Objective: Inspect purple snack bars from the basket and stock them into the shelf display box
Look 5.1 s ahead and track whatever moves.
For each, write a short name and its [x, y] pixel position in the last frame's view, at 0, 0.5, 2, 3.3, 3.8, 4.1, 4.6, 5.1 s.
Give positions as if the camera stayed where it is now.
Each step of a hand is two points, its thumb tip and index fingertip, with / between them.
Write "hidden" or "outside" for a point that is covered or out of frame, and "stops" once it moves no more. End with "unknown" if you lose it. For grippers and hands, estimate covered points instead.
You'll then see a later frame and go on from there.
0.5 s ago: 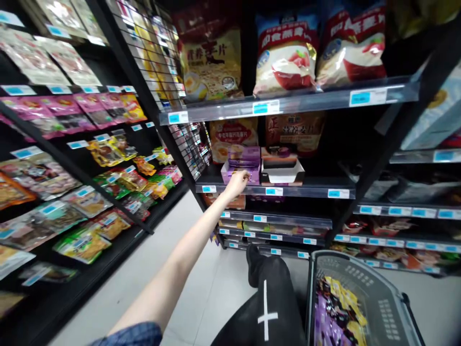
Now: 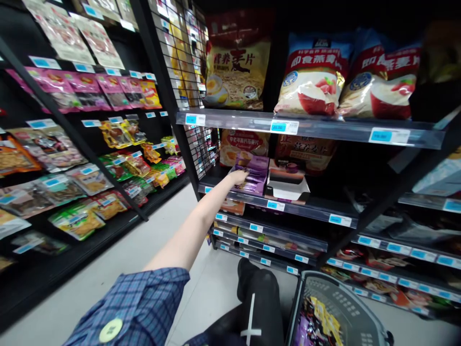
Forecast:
purple snack bar: hidden [261, 216] [269, 284] [274, 286] [275, 289] [277, 292] [295, 301] [290, 302]
left hand: [251, 180]/[251, 175] [262, 229]/[260, 225] [250, 265]/[249, 263] [251, 267]/[252, 264] [251, 271]/[251, 266] [255, 290]/[256, 270] [277, 322]/[281, 333] outside

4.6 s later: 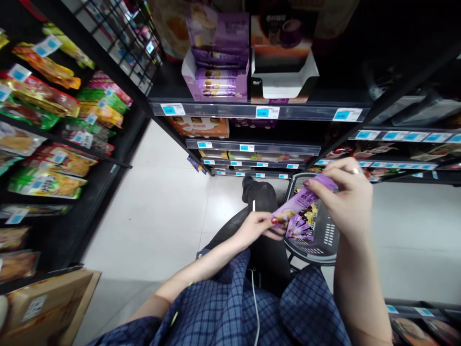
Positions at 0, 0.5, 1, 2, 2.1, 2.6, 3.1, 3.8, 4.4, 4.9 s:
purple snack bar: [299, 203] [294, 205] [292, 205] [295, 206] [295, 206] [287, 208] [290, 208] [296, 206] [294, 204] [285, 200]
left hand: [281, 220]/[283, 224] [292, 249]/[289, 247] [292, 246]/[289, 246] [287, 243]/[285, 233] [288, 242]/[285, 233] [287, 240]/[284, 231] [281, 234]/[288, 235] [284, 241]/[278, 231] [273, 222]/[282, 223] [255, 200]/[259, 198]
right hand: [305, 177]/[312, 184] [297, 169]/[303, 177] [294, 169]/[300, 177] [303, 176]/[303, 159] [300, 175]/[301, 159] [293, 173]/[291, 163] [299, 174]/[299, 160] [309, 177]/[304, 154] [318, 185]/[310, 169] [313, 186]/[314, 182]

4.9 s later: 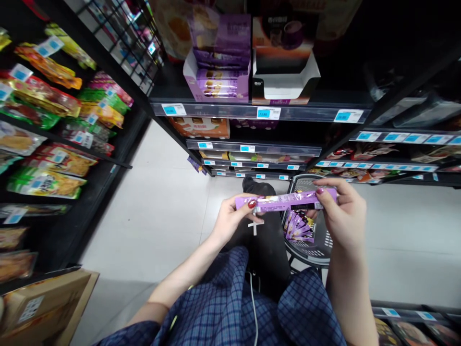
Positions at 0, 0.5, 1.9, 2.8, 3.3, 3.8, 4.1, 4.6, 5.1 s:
purple snack bar: [286, 201] [278, 209] [276, 207] [273, 209] [262, 205] [270, 229] [273, 196] [279, 201] [277, 198]
left hand: [256, 201]/[260, 199] [256, 215]/[262, 204] [260, 209]/[246, 204] [252, 212]/[255, 193] [251, 189]/[241, 173] [264, 199]/[264, 174] [266, 199]/[271, 188] [269, 199]/[275, 195] [272, 194]/[273, 195]
right hand: [315, 187]/[315, 183] [304, 216]/[304, 206] [294, 212]/[311, 217] [299, 218]/[306, 224] [273, 224]/[281, 230] [272, 204]/[269, 203] [275, 203]/[276, 199] [284, 199]/[280, 202] [285, 198]/[282, 201]

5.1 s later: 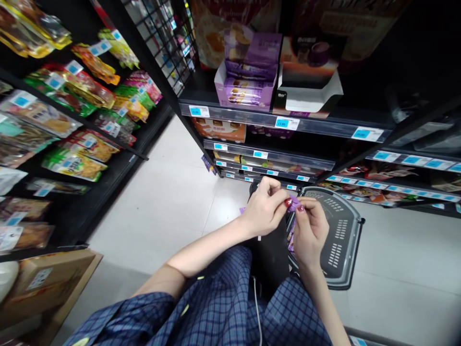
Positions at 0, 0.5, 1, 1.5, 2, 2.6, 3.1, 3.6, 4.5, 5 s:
purple snack bar: [291, 205] [289, 207] [277, 219] [274, 217] [284, 228] [273, 202] [288, 202] [301, 216] [318, 225] [308, 219]
left hand: [286, 200]/[286, 202] [282, 198]/[277, 208] [287, 200]/[291, 202] [281, 193]/[283, 197] [283, 196]/[275, 199] [259, 174]/[257, 178] [254, 182]/[248, 176] [263, 219]/[261, 217] [301, 254]/[300, 247] [291, 241]/[289, 242]
right hand: [299, 206]/[295, 209] [291, 208]/[288, 208] [296, 205]/[292, 206] [269, 215]/[270, 207] [273, 219]/[274, 217] [271, 233]/[271, 229] [316, 224]/[310, 227] [342, 219]/[334, 220] [351, 210]/[338, 204] [342, 194]/[336, 195]

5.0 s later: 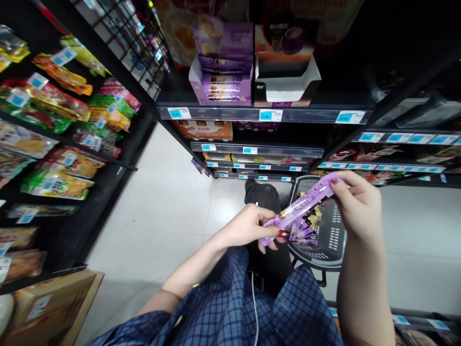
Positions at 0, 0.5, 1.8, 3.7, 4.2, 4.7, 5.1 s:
purple snack bar: [298, 209] [283, 200] [288, 206] hidden hidden hidden hidden
purple snack bar: hidden hidden hidden hidden hidden [235, 140] [277, 218]
left hand: [284, 232]/[283, 233] [262, 206]/[263, 201] [254, 193]/[252, 188] [232, 80]/[229, 73] [236, 68]/[232, 62] [243, 126]/[244, 132] [288, 217]/[285, 215]
right hand: [328, 178]/[323, 180] [314, 196]/[314, 195] [320, 212]/[327, 205] unknown

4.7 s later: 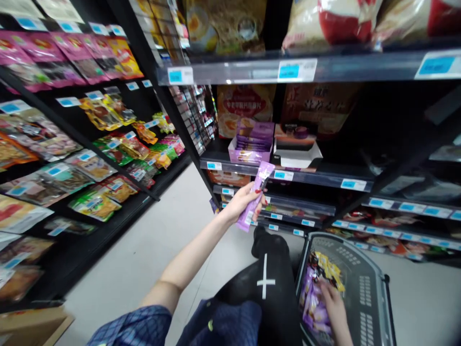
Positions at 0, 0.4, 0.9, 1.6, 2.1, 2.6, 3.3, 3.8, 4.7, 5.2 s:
purple snack bar: [255, 196] [286, 274] [304, 270] [294, 261] [296, 265] [294, 264] [294, 266] [292, 272] [293, 269] [284, 261]
left hand: [263, 188]/[262, 191] [297, 275]/[294, 273] [292, 296]/[294, 290] [264, 244]/[264, 233] [266, 247]/[259, 255] [261, 241]/[254, 260] [261, 258]/[261, 242] [257, 261]/[255, 261] [267, 266]/[269, 250] [259, 258]/[260, 252]
right hand: [320, 264]/[317, 266] [300, 243]/[300, 244] [325, 246]/[326, 252] [329, 277]/[332, 267] [331, 278]/[332, 291] [325, 274]/[327, 291] [329, 291]/[333, 274] [333, 299]/[328, 305] [326, 289]/[327, 279] [315, 278]/[319, 280]

